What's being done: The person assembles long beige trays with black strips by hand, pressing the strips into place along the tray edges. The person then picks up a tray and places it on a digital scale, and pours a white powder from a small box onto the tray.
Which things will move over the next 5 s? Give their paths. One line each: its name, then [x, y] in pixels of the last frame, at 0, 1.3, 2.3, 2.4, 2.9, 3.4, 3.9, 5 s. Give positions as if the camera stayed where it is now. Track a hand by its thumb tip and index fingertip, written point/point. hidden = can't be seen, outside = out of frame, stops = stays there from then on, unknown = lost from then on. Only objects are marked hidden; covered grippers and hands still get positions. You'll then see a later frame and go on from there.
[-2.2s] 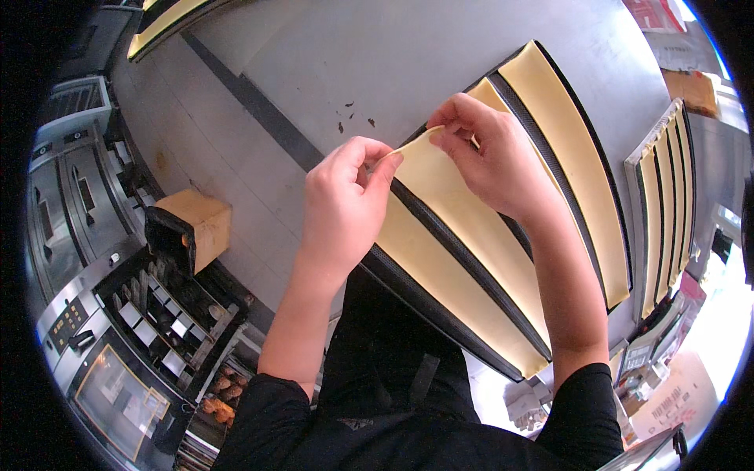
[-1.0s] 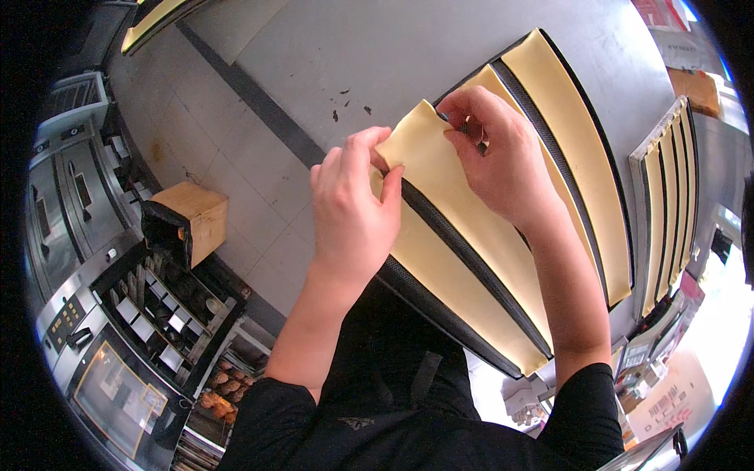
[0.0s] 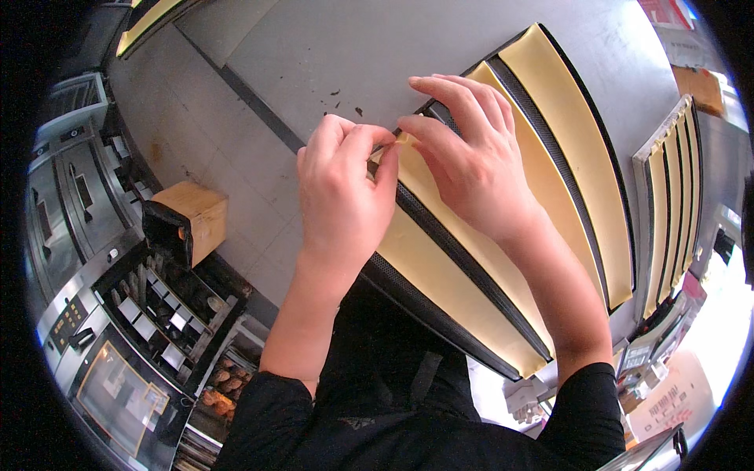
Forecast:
long pale yellow dough strip: [492, 257] [487, 264] [446, 252] stops
long pale yellow dough strip: [547, 188] [547, 188] [547, 188] [547, 188] [539, 228] [544, 233] [542, 232] [536, 237]
left hand: [391, 152]/[385, 141] [390, 135]/[390, 120] [425, 153]/[448, 115] [446, 102]/[473, 62] [438, 60]/[444, 48] [451, 83]/[447, 68] [463, 109]/[455, 95] [458, 100]/[455, 72]
right hand: [428, 147]/[419, 133] [429, 152]/[407, 115] [563, 319]/[576, 302] [582, 323]/[601, 311] [596, 318]/[600, 319] [597, 322]/[599, 316] [589, 313]/[588, 309] [590, 317]/[588, 310]

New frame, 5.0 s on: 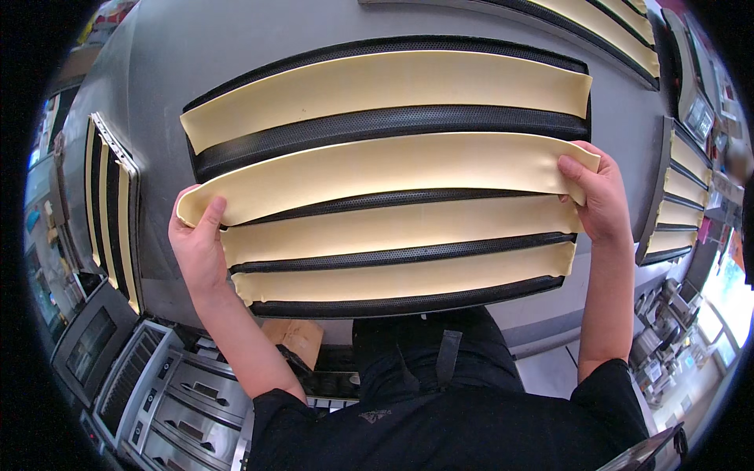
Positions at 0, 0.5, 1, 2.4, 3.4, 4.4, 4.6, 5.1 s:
long pale yellow dough strip: [395, 164] [397, 163] [399, 162] [405, 164] [491, 151] [480, 163] [480, 163] [471, 164]
left hand: [219, 197]/[207, 184] [201, 189]/[205, 185] [188, 188]/[197, 187] [176, 182]/[187, 190] [521, 146]/[537, 127] [572, 139]/[559, 136] [577, 139]/[561, 137] [567, 136]/[562, 129]
right hand: [560, 158]/[556, 149] [570, 155]/[564, 146] [590, 156]/[583, 149] [601, 152]/[592, 153] [589, 148]/[580, 154] [584, 178]/[583, 182] [577, 180]/[581, 178] [573, 184]/[582, 177]

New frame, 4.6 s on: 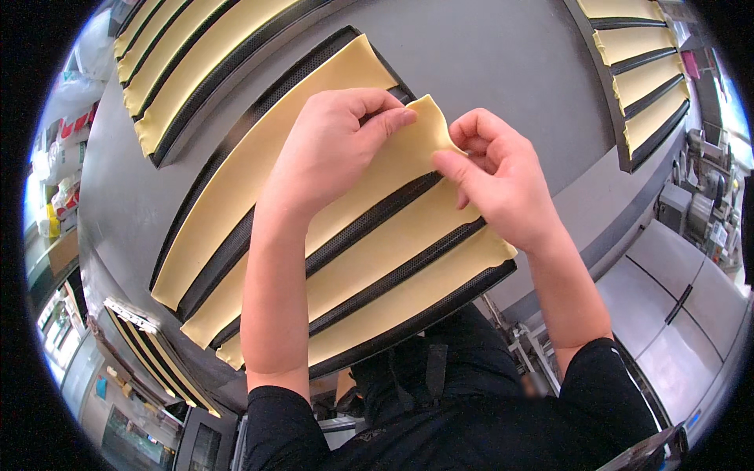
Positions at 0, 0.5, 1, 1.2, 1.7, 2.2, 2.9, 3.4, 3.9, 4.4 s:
long pale yellow dough strip: [336, 210] [331, 214] [332, 218] [332, 217] [334, 224] [303, 226] [312, 217] [292, 230] [277, 243] [278, 243]
left hand: [406, 115]/[395, 122] [395, 119]/[391, 113] [397, 134]/[396, 127] [392, 128]/[393, 122] [388, 125]/[390, 112] [403, 184]/[416, 161] [407, 173]/[421, 134] [411, 124]/[422, 107] [420, 121]/[431, 112] [420, 113]/[425, 101]
right hand: [437, 161]/[449, 149] [443, 164]/[453, 145] [429, 164]/[442, 146] [423, 166]/[442, 141] [440, 165]/[453, 138] [437, 134]/[451, 127] [434, 118]/[445, 123] [448, 142]/[454, 135] [439, 133]/[449, 130] [447, 139]/[443, 123]

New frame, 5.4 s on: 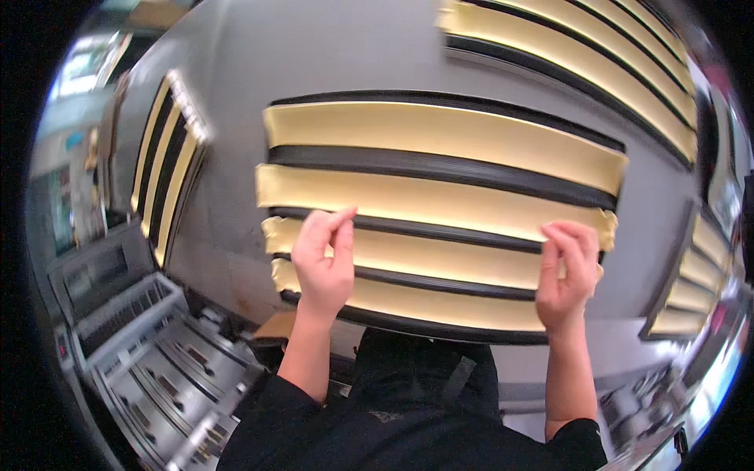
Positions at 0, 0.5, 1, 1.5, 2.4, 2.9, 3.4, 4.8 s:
long pale yellow dough strip: [438, 203] [376, 208] [373, 197] [385, 193] [395, 194] [436, 171] [403, 202] [408, 192]
left hand: [346, 224]/[353, 211] [272, 200]/[269, 195] [272, 200]/[274, 202] [287, 208]/[276, 205] [275, 210]/[271, 212] [278, 199]/[271, 197] [275, 199]/[270, 198] [268, 194]/[273, 191]
right hand: [545, 246]/[545, 230] [285, 184]/[268, 172] [276, 181]/[275, 175] [285, 174]/[279, 166] [284, 169]/[281, 164] [313, 200]/[294, 192] [277, 178]/[269, 178] [432, 220]/[414, 212]

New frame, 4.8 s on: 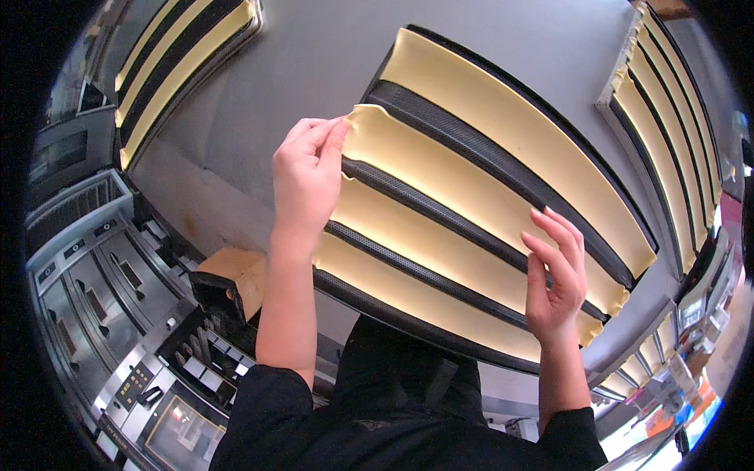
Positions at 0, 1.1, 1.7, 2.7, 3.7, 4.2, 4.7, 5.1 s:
long pale yellow dough strip: [481, 194] [478, 219] stops
long pale yellow dough strip: [530, 127] [571, 178] [568, 178] [562, 182] [559, 182] [557, 176] [553, 177] [560, 183]
left hand: [341, 123]/[342, 121] [394, 51]/[391, 45] [401, 75]/[397, 66] [395, 59]/[390, 45] [391, 54]/[385, 52] [375, 32]/[368, 48] [355, 27]/[352, 44] [336, 24]/[337, 39]
right hand: [533, 252]/[526, 238] [642, 254]/[648, 251] [635, 259]/[640, 256] [644, 259]/[641, 253] [646, 260]/[641, 254] [656, 266]/[642, 261] stops

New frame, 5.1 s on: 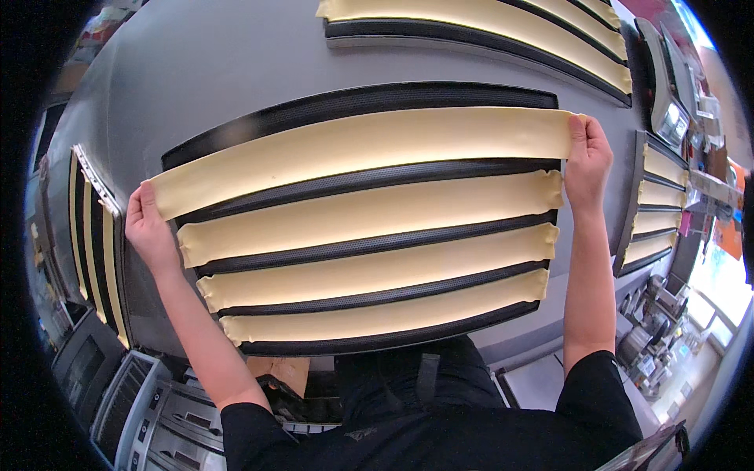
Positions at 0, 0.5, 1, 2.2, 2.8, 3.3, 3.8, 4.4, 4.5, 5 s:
long pale yellow dough strip: [363, 141] [375, 141] [396, 138] [393, 129] [453, 140] [460, 146] [479, 151] [475, 154] [475, 153] [488, 153]
left hand: [145, 183]/[158, 186] [153, 180]/[150, 176] [492, 200]/[512, 143] [549, 113]/[546, 105] [544, 122]/[541, 116] [532, 107]/[531, 101] [552, 115]/[564, 110] [549, 121]/[550, 119] [549, 122]/[552, 120] [551, 111]/[557, 107]
right hand: [572, 115]/[564, 123] [559, 120]/[554, 127] [561, 120]/[555, 129] [551, 149]/[547, 154] [539, 154]/[537, 154] [544, 159]/[546, 160] [556, 149]/[559, 148] [554, 137]/[550, 141] [554, 136]/[550, 141] [559, 152]/[566, 133]

